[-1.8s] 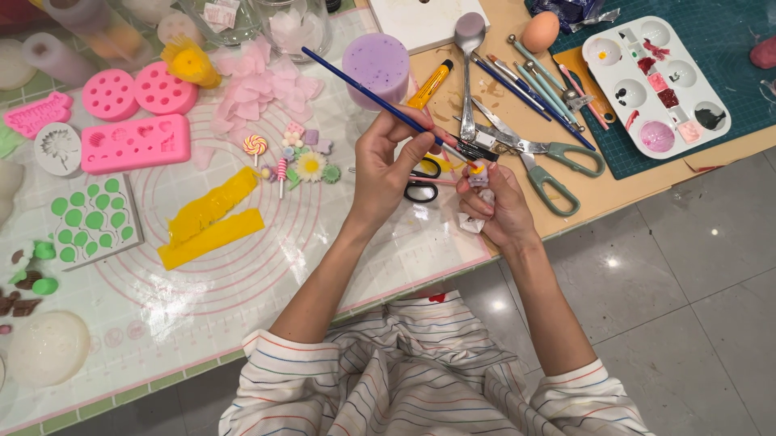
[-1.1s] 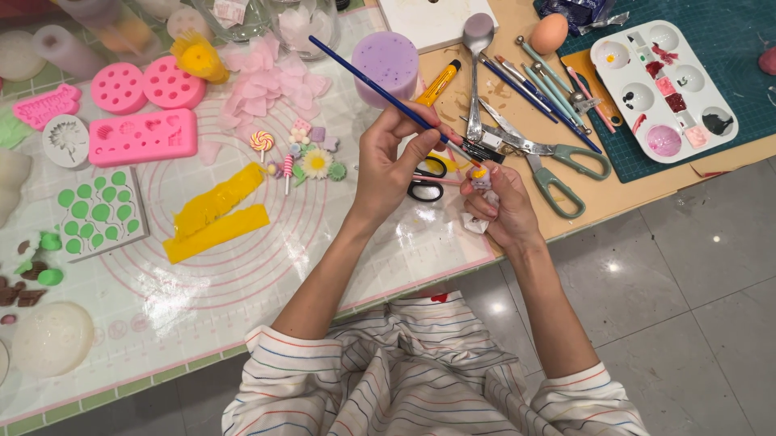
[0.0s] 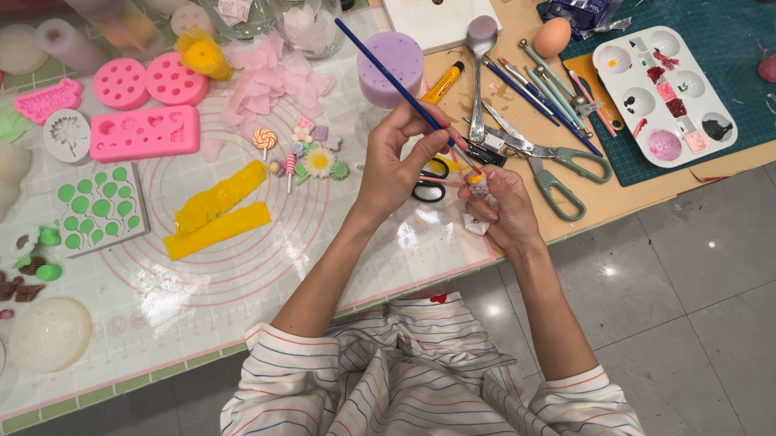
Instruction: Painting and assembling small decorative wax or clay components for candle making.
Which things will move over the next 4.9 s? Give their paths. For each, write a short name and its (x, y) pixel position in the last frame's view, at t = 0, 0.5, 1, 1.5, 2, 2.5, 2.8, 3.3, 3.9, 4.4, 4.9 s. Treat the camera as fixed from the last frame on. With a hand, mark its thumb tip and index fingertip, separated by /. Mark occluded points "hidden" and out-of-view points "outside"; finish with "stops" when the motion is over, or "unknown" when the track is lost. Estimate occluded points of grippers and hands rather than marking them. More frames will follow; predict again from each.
long blue paintbrush: (407, 96) (407, 102) (406, 103) (407, 107) (411, 120) (409, 118) (409, 117) (409, 120) (407, 114) (408, 116) (410, 120)
small lilac figurine with yellow top: (478, 182) (483, 183) (486, 184) (489, 179) (489, 176) (485, 177) (484, 177) (487, 177) (493, 172) (498, 171) (499, 171)
left hand: (446, 135)/(443, 124) (444, 134)/(441, 125) (441, 137)/(440, 124) (451, 143)/(446, 132) (454, 152)/(459, 144) (455, 152)/(459, 146) (454, 152)/(456, 145) (451, 151)/(455, 145) (451, 141)/(448, 132) stops
right hand: (496, 173)/(472, 181) (503, 174)/(476, 181) (508, 182)/(479, 179) (510, 173)/(481, 176) (512, 170)/(476, 180) (509, 169)/(478, 178) (508, 170)/(477, 178) (509, 168)/(478, 176) (512, 163)/(482, 172) stops

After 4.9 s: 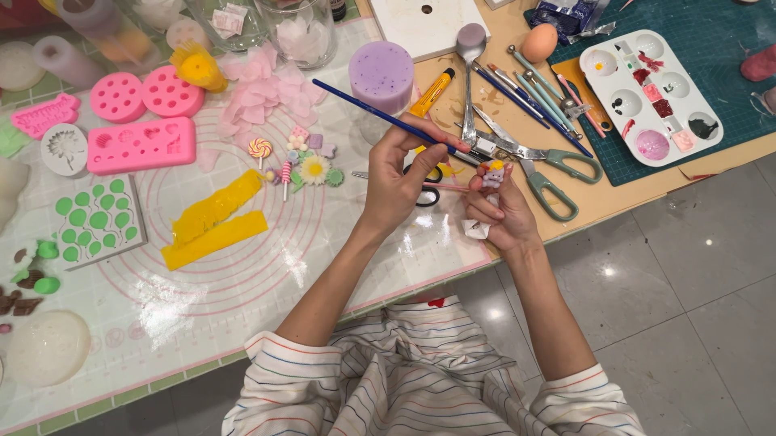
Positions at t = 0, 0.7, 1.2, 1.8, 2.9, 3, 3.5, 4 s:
long blue paintbrush: (404, 125) (405, 126) (401, 123) (395, 89) (631, 4) (630, 7) (615, 25) (586, 14)
small lilac figurine with yellow top: (493, 173) (496, 176) (497, 177) (501, 172) (546, 165) (548, 167) (549, 174) (538, 181)
crumpled white tissue: (477, 228) (477, 229) (478, 230) (481, 227) (507, 223) (508, 225) (511, 231) (508, 232)
left hand: (444, 146)/(443, 138) (443, 147)/(440, 139) (440, 145)/(437, 136) (443, 110)/(439, 99) (628, 31)/(637, 21) (627, 35)/(634, 26) (609, 48)/(616, 44) (607, 39)/(608, 26)
right hand: (512, 166)/(481, 172) (513, 167)/(484, 174) (516, 168)/(484, 176) (519, 164)/(493, 168) (563, 170)/(538, 160) (564, 170)/(539, 162) (565, 176)/(541, 170) (554, 181)/(530, 172)

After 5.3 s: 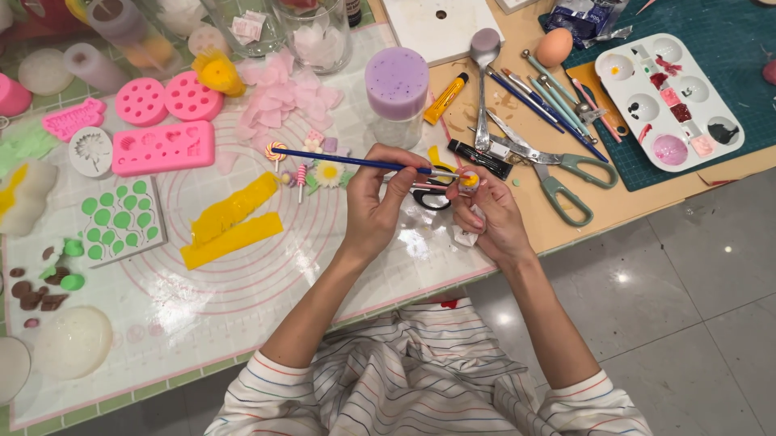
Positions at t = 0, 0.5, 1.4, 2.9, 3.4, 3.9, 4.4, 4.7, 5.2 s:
long blue paintbrush: (367, 163) (361, 160) (359, 141) (357, 136) (365, 137) (357, 142) (359, 145) (358, 138) (372, 140)
small lilac figurine with yellow top: (468, 182) (466, 186) (452, 195) (441, 199) (440, 199) (443, 198) (448, 194) (454, 197) (471, 188)
left hand: (412, 169)/(414, 165) (407, 169)/(409, 168) (400, 164)/(400, 165) (403, 165)/(399, 166) (406, 171)/(404, 175) (406, 172)/(406, 174) (405, 172)/(405, 173) (402, 156)/(404, 159) (415, 156)/(417, 158)
right hand: (485, 180)/(461, 175) (484, 186)/(461, 174) (458, 200)/(452, 185) (441, 206)/(442, 186) (440, 206)/(441, 187) (443, 204)/(445, 186) (450, 201)/(451, 184) (465, 196)/(451, 187) (494, 189)/(461, 185)

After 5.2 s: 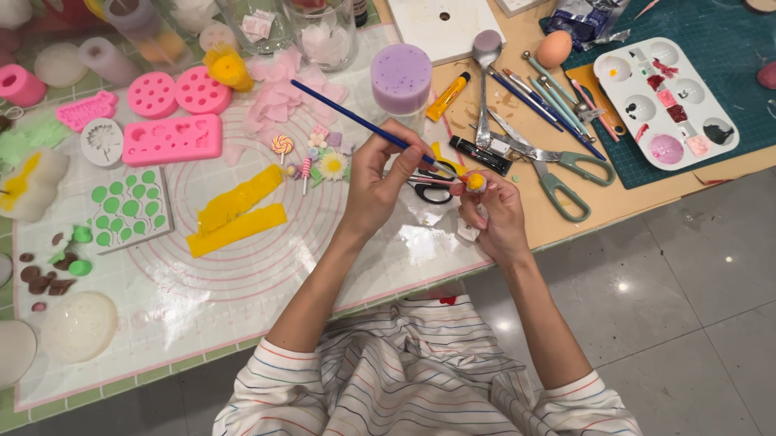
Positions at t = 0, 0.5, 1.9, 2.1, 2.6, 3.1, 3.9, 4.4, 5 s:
long blue paintbrush: (380, 132) (400, 132) (411, 171) (407, 172) (413, 173) (404, 139) (521, 26) (619, 22) (621, 30)
small lilac figurine with yellow top: (475, 183) (491, 173) (495, 168) (495, 168) (497, 169) (502, 171) (550, 162) (587, 167) (582, 168)
crumpled white tissue: (468, 229) (467, 233) (474, 243) (474, 243) (476, 243) (477, 242) (501, 228) (519, 220) (520, 223)
left hand: (421, 148)/(422, 151) (445, 146)/(448, 145) (464, 167)/(460, 164) (462, 167)/(459, 167) (468, 169)/(463, 168) (448, 148)/(453, 149) (557, 36)/(560, 35) (628, 50)/(631, 46) (626, 53)/(624, 53)
right hand: (498, 184)/(465, 181) (514, 176)/(478, 175) (519, 171)/(487, 178) (520, 170)/(486, 177) (520, 171)/(487, 178) (523, 174)/(489, 177) (564, 171)/(536, 163) (596, 178)/(579, 163) (594, 177)/(575, 163)

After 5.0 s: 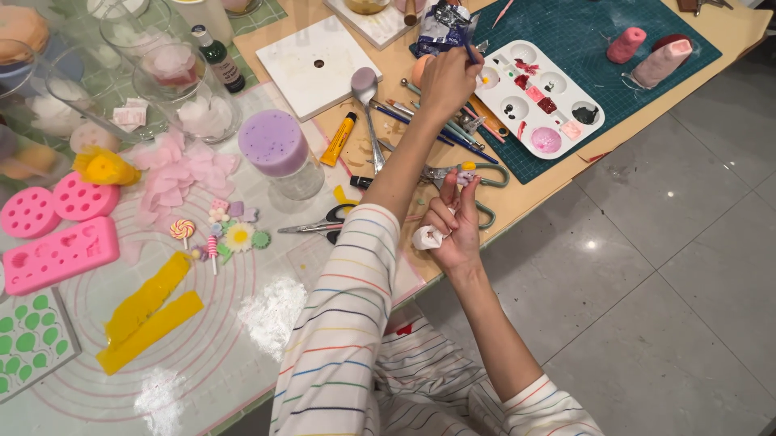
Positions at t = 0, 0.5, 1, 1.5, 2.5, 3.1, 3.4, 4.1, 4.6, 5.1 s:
long blue paintbrush: (468, 45) (354, 109) (315, 186) (316, 189) (317, 197) (303, 191) (304, 190) (292, 168) (298, 163) (296, 157)
small lilac figurine with yellow top: (466, 174) (435, 182) (420, 194) (424, 195) (428, 197) (420, 204) (413, 209) (403, 217) (393, 227) (388, 227)
crumpled white tissue: (428, 237) (418, 244) (412, 253) (414, 255) (417, 255) (413, 257) (409, 256) (444, 222) hidden hidden
left hand: (478, 63)/(478, 63) (393, 121)/(396, 119) (357, 187)/(364, 185) (357, 190)/(363, 187) (359, 194)/(363, 194) (345, 193)/(353, 194) (350, 198)/(357, 197) (338, 193)/(345, 197) (342, 192)/(346, 198) (337, 180)/(343, 188)
right hand: (479, 179)/(457, 172) (453, 184)/(424, 184) (437, 191)/(407, 200) (441, 192)/(413, 201) (444, 193)/(415, 203) (436, 205)/(409, 202) (426, 214)/(410, 206) (405, 225)/(407, 204) (396, 231)/(399, 215) (391, 230)/(393, 214)

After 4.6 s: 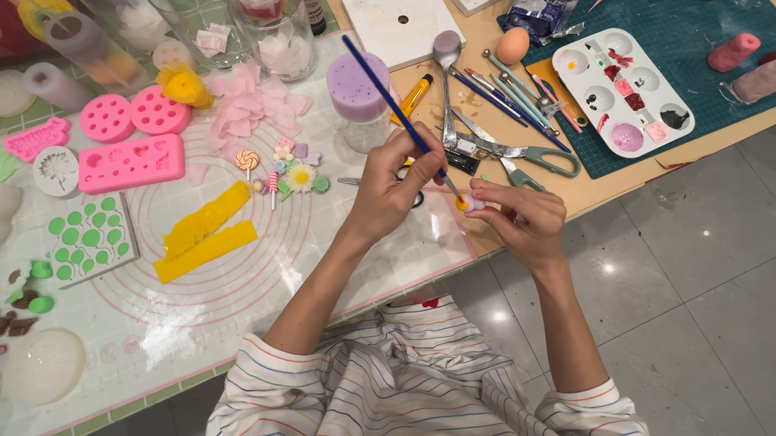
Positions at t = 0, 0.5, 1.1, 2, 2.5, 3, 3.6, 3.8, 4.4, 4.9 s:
long blue paintbrush: (401, 117) (398, 112) (409, 107) (414, 123) (424, 134) (438, 156) (415, 159) (409, 157) (393, 115) (399, 121)
small lilac figurine with yellow top: (469, 202) (469, 200) (470, 203) (469, 201) (469, 200) (471, 198) (475, 194) (476, 195) (491, 184) (493, 182)
left hand: (441, 154)/(439, 163) (434, 142)/(435, 152) (443, 142)/(441, 152) (452, 158)/(445, 163) (458, 171)/(450, 171) (464, 185)/(458, 182) (460, 184)/(450, 185) (459, 175)/(449, 177) (444, 134)/(449, 138) (447, 140)/(453, 144)
right hand: (470, 207)/(479, 192) (470, 204)/(478, 188) (473, 209)/(481, 193) (475, 207)/(479, 190) (472, 205)/(478, 189) (472, 204)/(480, 186) (474, 205)/(485, 183) (473, 207)/(486, 182) (516, 186)/(480, 193) (516, 184)/(480, 184)

